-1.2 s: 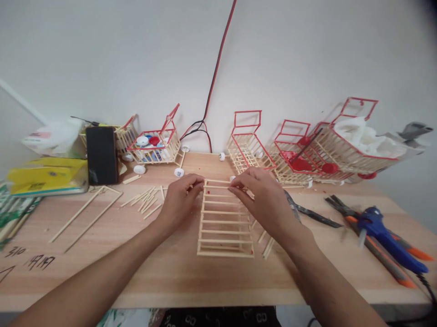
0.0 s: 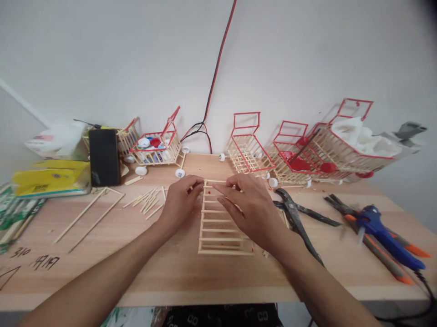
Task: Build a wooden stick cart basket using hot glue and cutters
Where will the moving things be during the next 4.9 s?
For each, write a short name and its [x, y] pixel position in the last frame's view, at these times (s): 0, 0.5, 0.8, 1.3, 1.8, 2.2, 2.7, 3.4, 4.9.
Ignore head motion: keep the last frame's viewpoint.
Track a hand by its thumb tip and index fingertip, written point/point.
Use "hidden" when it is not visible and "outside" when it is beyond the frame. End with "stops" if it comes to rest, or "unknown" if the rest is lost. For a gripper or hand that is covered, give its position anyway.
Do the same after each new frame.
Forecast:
long wooden stick: [97, 223] [97, 223] [97, 223] [97, 223] [97, 223] [97, 223] [97, 223] [97, 223] [97, 255]
long wooden stick: [80, 216] [80, 216] [80, 216] [80, 216] [80, 216] [80, 216] [80, 216] [80, 216] [97, 218]
left hand: [202, 185]/[207, 187] [201, 185]/[207, 187] [201, 185]/[207, 188] [201, 185]/[206, 187] [201, 186]/[205, 189] [201, 186]/[205, 188] [201, 186]/[206, 189] [200, 187]/[204, 190] [62, 250]/[63, 249]
right hand: [221, 197]/[215, 191] [221, 197]/[215, 192] [224, 195]/[216, 187] [242, 195]/[232, 176] [217, 217]/[213, 190] [209, 231]/[208, 192] [201, 241]/[205, 197] [206, 237]/[214, 196] outside/[199, 300]

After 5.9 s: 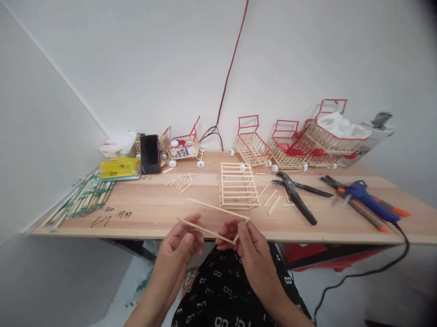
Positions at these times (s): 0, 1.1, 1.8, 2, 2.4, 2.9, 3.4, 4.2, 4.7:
long wooden stick: [206, 231] [215, 235] [180, 232] [187, 235] [179, 232] [239, 274] [231, 248] [245, 242] [255, 241]
long wooden stick: [218, 209] [256, 219] [314, 188] [267, 188] [248, 196] [276, 263] hidden hidden hidden
left hand: [192, 230]/[199, 219] [216, 227]/[224, 233] [181, 223]/[187, 231] [192, 222]/[195, 233] [196, 225]/[199, 233] [246, 255]/[256, 265] [244, 254]/[245, 262] [242, 252]/[243, 267] [240, 247]/[246, 263]
right hand: [238, 222]/[224, 227] [253, 218]/[242, 223] [308, 189]/[302, 199] [262, 190]/[262, 201] [256, 184]/[252, 187] [274, 226]/[268, 232] [251, 261]/[243, 250] [260, 221]/[252, 236] [264, 223]/[256, 235]

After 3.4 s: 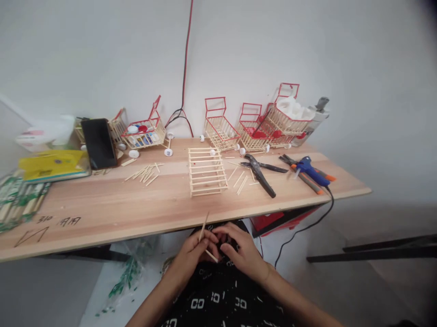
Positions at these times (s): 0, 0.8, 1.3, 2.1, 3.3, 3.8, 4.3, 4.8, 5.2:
long wooden stick: [203, 233] [213, 226] [221, 223] [220, 206] [207, 183] [200, 184] [198, 185] [205, 200] [230, 224]
left hand: [213, 236]/[215, 243] [209, 236]/[212, 249] [206, 231]/[213, 246] [198, 205]/[201, 201] [213, 195]/[214, 198] [206, 194]/[208, 200] [202, 193]/[206, 200] [197, 213]/[207, 204] [226, 227]/[234, 222]
right hand: [220, 241]/[213, 233] [225, 203]/[218, 218] [227, 205]/[221, 217] [230, 204]/[219, 205] [204, 173]/[218, 179] [197, 173]/[210, 181] [196, 174]/[207, 182] [195, 197]/[215, 205] [206, 218]/[216, 227]

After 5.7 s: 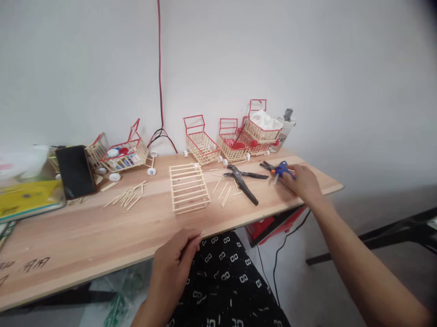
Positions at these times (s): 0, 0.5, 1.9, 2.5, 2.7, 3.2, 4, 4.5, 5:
long wooden stick: [199, 242] [201, 238] [216, 213] [224, 212] [227, 212] [235, 209] [235, 207] [233, 204] [235, 203]
black cutters: [241, 179] [241, 179] [233, 214] [239, 218] [242, 218] [250, 218] [257, 207] [253, 206] [256, 203]
left hand: [199, 239]/[203, 238] [199, 240]/[201, 245] [219, 210]/[217, 222] [228, 210]/[225, 223] [231, 210]/[228, 222] [236, 210]/[238, 219] [225, 215]/[227, 227] [223, 212]/[227, 219] [225, 211]/[229, 218]
right hand: [284, 172]/[283, 170] [269, 174]/[272, 165] [239, 235]/[233, 230] [244, 237]/[248, 237] [246, 236]/[252, 237] [254, 233]/[256, 238] [258, 220]/[262, 233] [254, 216]/[261, 231] [256, 213]/[269, 229]

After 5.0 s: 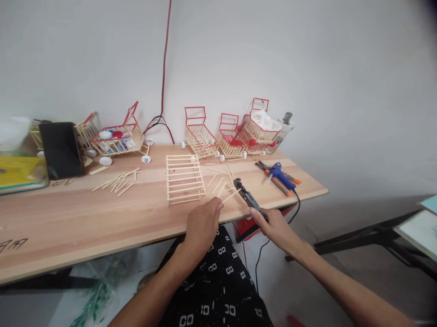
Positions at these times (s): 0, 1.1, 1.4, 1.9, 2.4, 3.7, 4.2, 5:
long wooden stick: [229, 197] [227, 197] [227, 198] [228, 198] [231, 195] [196, 204] [179, 177] [190, 180]
black cutters: [249, 199] [248, 200] [247, 200] [246, 197] [250, 195] [242, 169] [235, 173] [236, 171]
left hand: [219, 205]/[222, 211] [222, 203]/[222, 214] [221, 204]/[223, 214] [224, 201]/[226, 211] [226, 199]/[228, 209] [201, 205]/[201, 207] [161, 181]/[166, 182] [188, 167]/[193, 172]
right hand: [249, 208]/[259, 224] [254, 204]/[253, 225] [251, 206]/[259, 227] [249, 205]/[261, 224] [252, 204]/[267, 221] [234, 172]/[245, 172] [227, 176]/[243, 173] [226, 168]/[231, 161]

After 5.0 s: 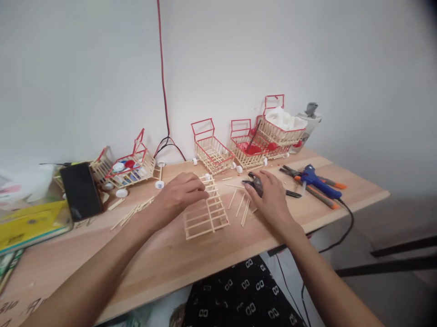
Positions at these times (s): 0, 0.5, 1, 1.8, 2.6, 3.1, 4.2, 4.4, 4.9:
long wooden stick: [209, 213] [217, 209] [221, 206] [215, 188] [185, 152] [179, 146] [186, 148] [195, 160] [201, 168]
short wooden stick: [232, 185] [232, 185] [232, 185] [232, 185] [225, 180] [208, 187] [233, 180] [232, 192] [218, 188]
left hand: [204, 198]/[211, 200] [211, 194]/[217, 197] [214, 194]/[220, 195] [199, 178]/[205, 180] [164, 149]/[171, 152] [159, 147]/[167, 151] [160, 150]/[167, 157] [174, 162]/[177, 170] [182, 172]/[186, 178]
right hand: [248, 185]/[252, 174] [240, 185]/[240, 174] [240, 186]/[240, 175] [249, 192]/[243, 191] [234, 182]/[232, 185] [208, 187]/[216, 191] [237, 180]/[238, 188] [236, 184]/[237, 191] [208, 166]/[206, 162]

